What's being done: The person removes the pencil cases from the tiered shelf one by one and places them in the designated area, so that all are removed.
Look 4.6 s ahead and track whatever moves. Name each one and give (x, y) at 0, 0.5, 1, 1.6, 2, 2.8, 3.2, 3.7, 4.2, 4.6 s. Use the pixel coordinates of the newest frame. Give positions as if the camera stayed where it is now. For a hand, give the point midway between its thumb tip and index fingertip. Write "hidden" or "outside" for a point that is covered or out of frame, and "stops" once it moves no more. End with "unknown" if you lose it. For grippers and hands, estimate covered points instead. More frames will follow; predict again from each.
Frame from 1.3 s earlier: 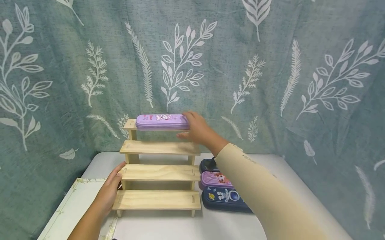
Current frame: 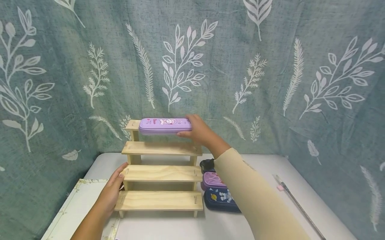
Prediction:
lavender pencil case with white cartoon animal: (166, 125) (169, 128) (171, 138) (177, 145) (182, 153) (203, 166) (214, 175) (224, 180) (231, 183) (234, 190)
right hand: (185, 127) (188, 130) (192, 136) (198, 145) (203, 152) (223, 167) (232, 175) (241, 180) (246, 183) (250, 190)

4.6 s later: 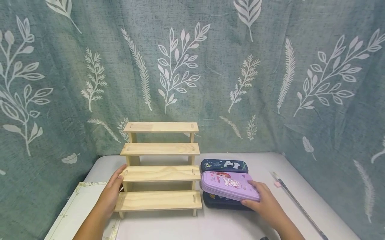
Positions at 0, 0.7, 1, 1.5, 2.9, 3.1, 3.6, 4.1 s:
lavender pencil case with white cartoon animal: (231, 187) (230, 195) (232, 199) (234, 204) (239, 215) (240, 216) (240, 217) (238, 219)
right hand: (247, 187) (246, 194) (248, 197) (250, 201) (255, 211) (255, 212) (256, 215) (253, 216)

